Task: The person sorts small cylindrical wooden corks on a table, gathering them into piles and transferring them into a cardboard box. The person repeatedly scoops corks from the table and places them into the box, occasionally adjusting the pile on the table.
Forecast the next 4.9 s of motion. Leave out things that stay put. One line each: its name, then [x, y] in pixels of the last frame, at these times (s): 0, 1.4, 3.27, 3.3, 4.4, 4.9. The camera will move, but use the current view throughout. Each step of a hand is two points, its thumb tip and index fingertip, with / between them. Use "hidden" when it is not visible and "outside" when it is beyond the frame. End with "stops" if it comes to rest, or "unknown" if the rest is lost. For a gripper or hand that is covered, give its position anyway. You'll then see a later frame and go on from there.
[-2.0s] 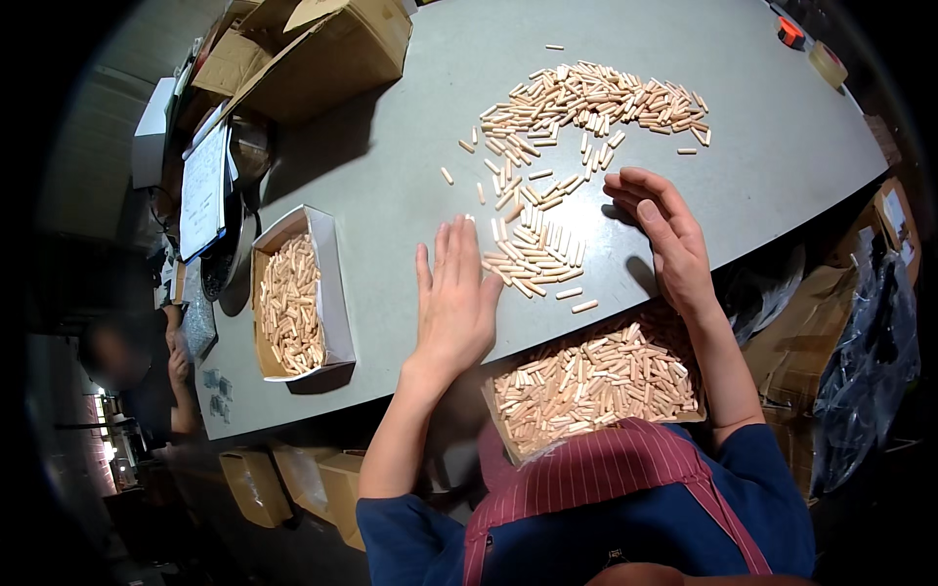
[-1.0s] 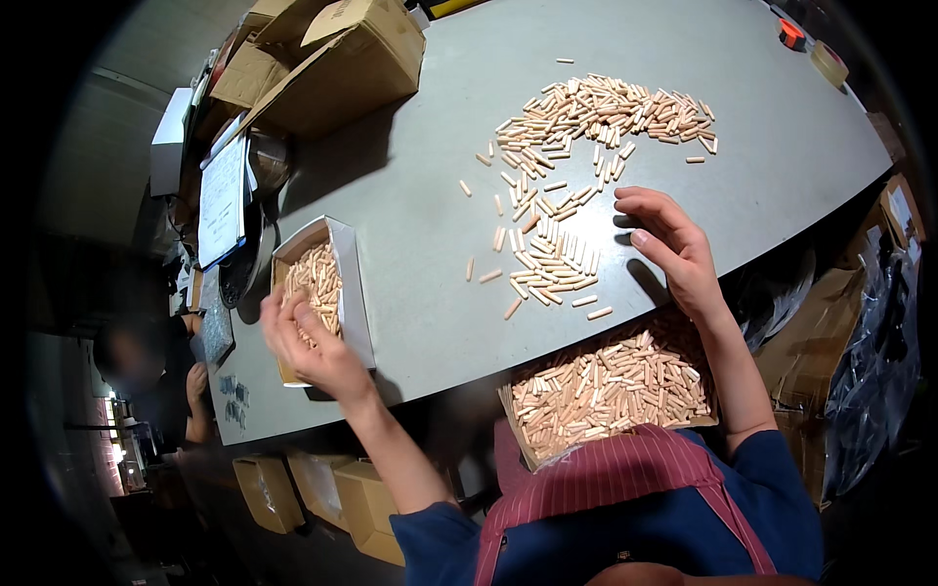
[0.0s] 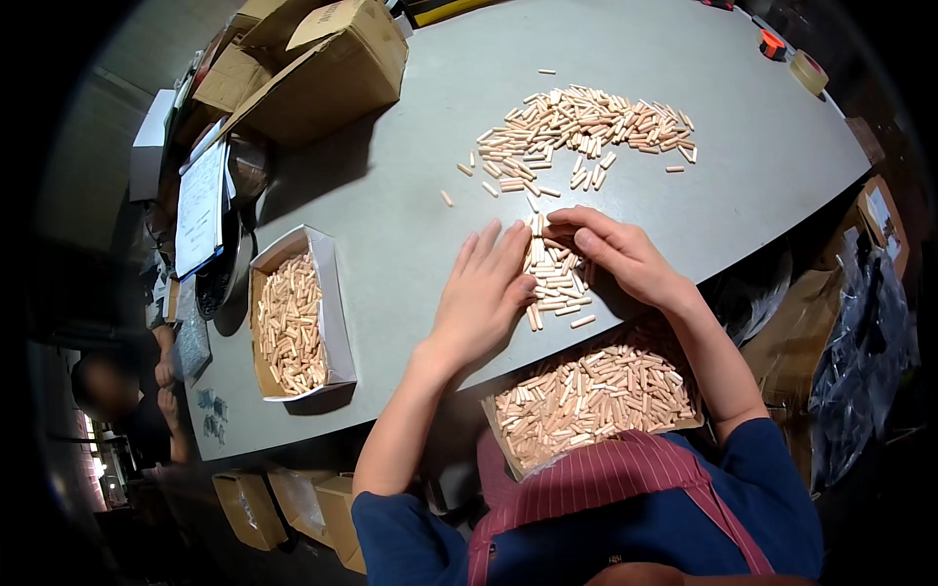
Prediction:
left hand: [531, 278]/[519, 228] [514, 367]/[537, 341] [524, 259]/[527, 259] [516, 255]/[521, 256] [528, 214]/[529, 175] [537, 298]/[537, 242]
right hand: [578, 236]/[555, 229] [623, 302]/[599, 299] [570, 226]/[562, 229] [573, 220]/[564, 223] [593, 201]/[576, 187] [574, 226]/[550, 208]

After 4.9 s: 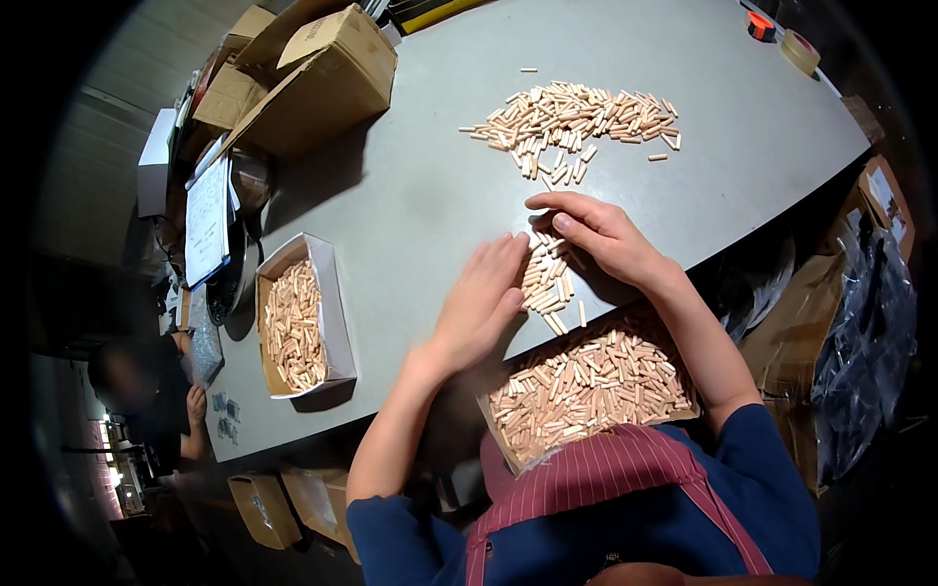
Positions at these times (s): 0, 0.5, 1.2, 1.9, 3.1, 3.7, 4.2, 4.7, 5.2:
left hand: [522, 292]/[522, 239] [450, 319]/[443, 275] [468, 313]/[458, 274] [470, 311]/[461, 274] [291, 344]/[289, 337] [448, 293]/[447, 271] [496, 294]/[492, 251] [503, 265]/[500, 230] [545, 231]/[549, 222]
right hand: [556, 221]/[532, 205] [606, 237]/[577, 218] [608, 272]/[561, 267] [592, 277]/[572, 268] [585, 260]/[568, 233] [595, 254]/[573, 225] [580, 262]/[560, 232] [600, 247]/[581, 217] [604, 248]/[587, 220]

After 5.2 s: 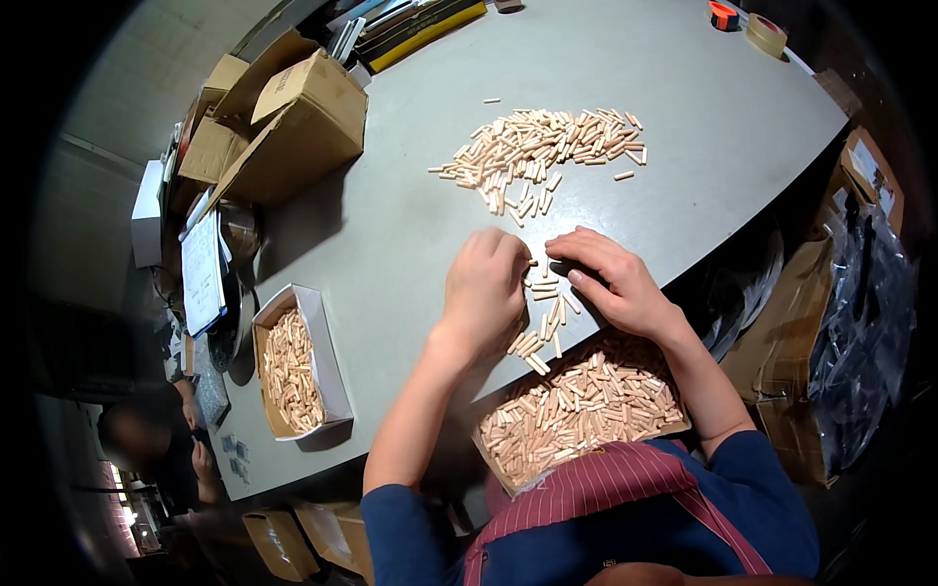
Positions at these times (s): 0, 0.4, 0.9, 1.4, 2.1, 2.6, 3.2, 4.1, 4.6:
bunch of small wooden corks: [542, 311] [542, 311] [542, 311] [530, 327] [528, 320] hidden hidden hidden hidden
left hand: [519, 263]/[521, 255] [512, 288]/[513, 282] [442, 306]/[458, 308] [483, 382]/[500, 379] [494, 309]/[502, 311] [459, 403]/[480, 407] [534, 420]/[534, 414] [546, 413]/[545, 408] [526, 430]/[530, 426]
right hand: [577, 276]/[557, 250] [576, 274]/[556, 246] [569, 286]/[543, 255] [584, 321]/[551, 293] [527, 296]/[493, 270] [607, 343]/[581, 331] [565, 397]/[554, 387] [561, 404]/[552, 394] [586, 377]/[576, 364]

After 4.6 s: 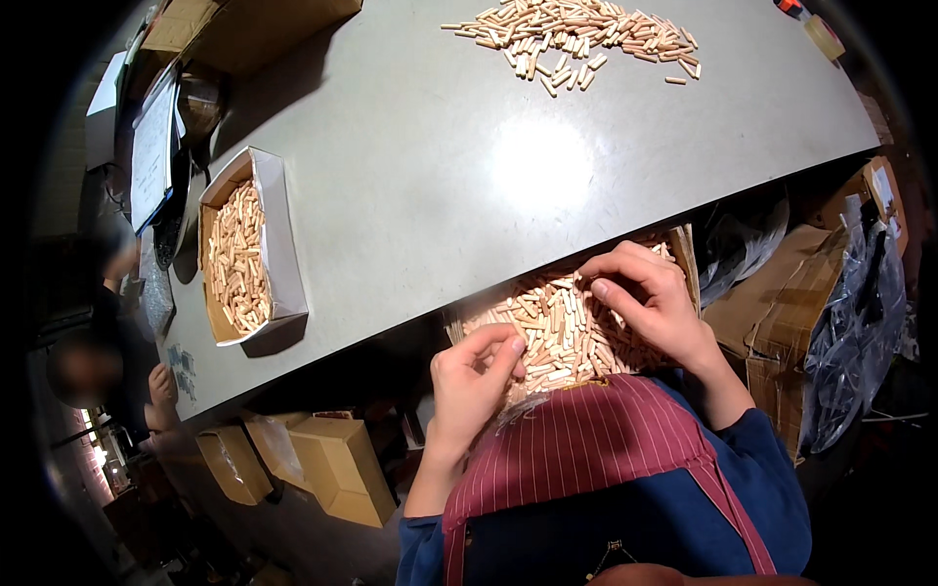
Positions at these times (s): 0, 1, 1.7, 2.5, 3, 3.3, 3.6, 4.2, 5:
left hand: [519, 340]/[522, 335] [522, 348]/[527, 344] [513, 365]/[516, 367] [509, 350]/[514, 327] [511, 346]/[513, 318] [496, 343]/[496, 315] [495, 341]/[489, 313] [507, 337]/[515, 319] [511, 325]/[516, 316]
right hand: [601, 286]/[590, 269] [578, 297]/[575, 285] [598, 306]/[591, 292] [563, 331]/[554, 307] [573, 329]/[561, 309] [566, 329]/[560, 317] [590, 324]/[591, 318] [617, 323]/[612, 300] [572, 311]/[572, 304]

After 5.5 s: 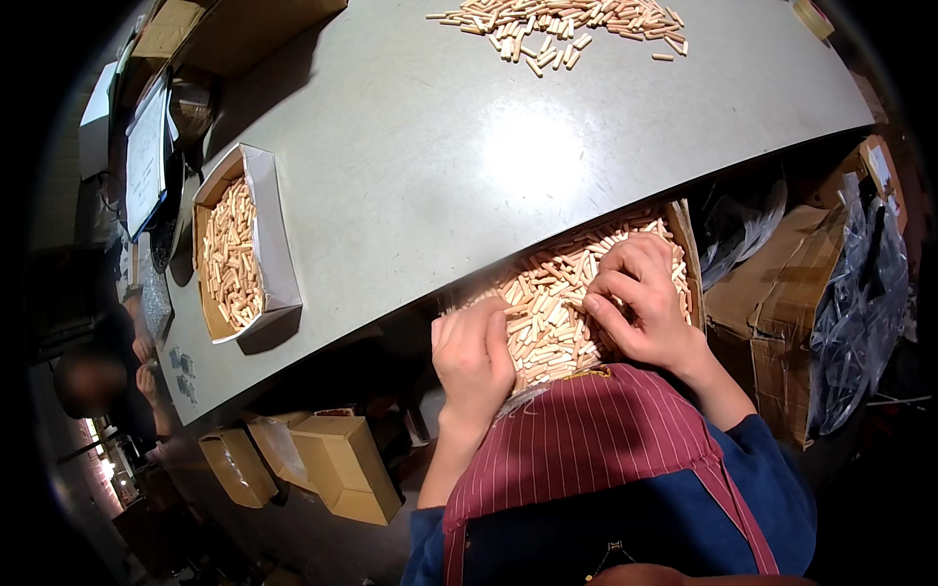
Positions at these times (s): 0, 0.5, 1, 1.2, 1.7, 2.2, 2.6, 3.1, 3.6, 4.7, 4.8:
small wooden cork: [514, 311] [523, 337] [559, 345] [558, 343] [554, 338] [555, 347] [552, 352] [354, 330] hidden hidden hidden
left hand: [496, 312]/[502, 308] [508, 335]/[518, 305] [545, 341]/[556, 304] [551, 341]/[567, 305] [551, 338]/[567, 304] [548, 349]/[555, 329] [543, 348]/[557, 339] [333, 325]/[340, 307] [529, 351]/[538, 340] [522, 345]/[526, 348] [522, 345]/[528, 349]
right hand: [594, 306]/[601, 298] [606, 330]/[603, 305] [576, 349]/[571, 333] [572, 344]/[569, 333] [568, 344]/[566, 337] [567, 350]/[574, 343] [569, 350]/[576, 348] [629, 275]/[633, 275] [565, 380]/[538, 348] [557, 364]/[561, 363] [557, 363]/[561, 361]

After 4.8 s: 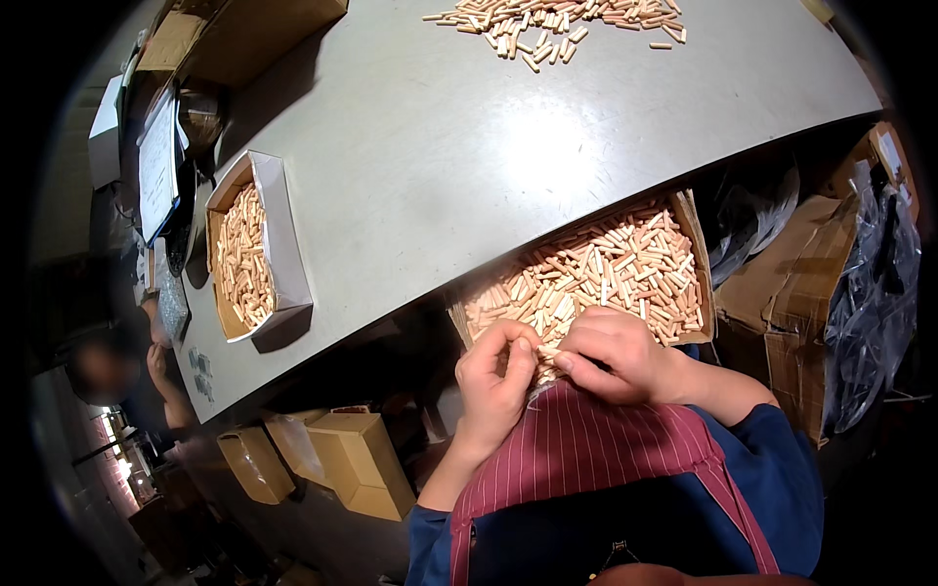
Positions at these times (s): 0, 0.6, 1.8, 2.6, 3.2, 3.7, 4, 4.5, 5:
left hand: [528, 340]/[534, 344] [536, 343]/[541, 336] [540, 351]/[544, 350] [444, 327]/[456, 340] [392, 341]/[391, 334] [568, 325]/[549, 284] [579, 322]/[556, 281] [575, 304]/[569, 281] [552, 302]/[558, 287]
right hand: [563, 357]/[567, 356] [570, 354]/[570, 353] [570, 364]/[574, 357] [566, 361]/[579, 358] [639, 303]/[618, 286] [662, 297]/[647, 277] [656, 297]/[647, 279] [671, 287]/[659, 269] [646, 266]/[639, 247]

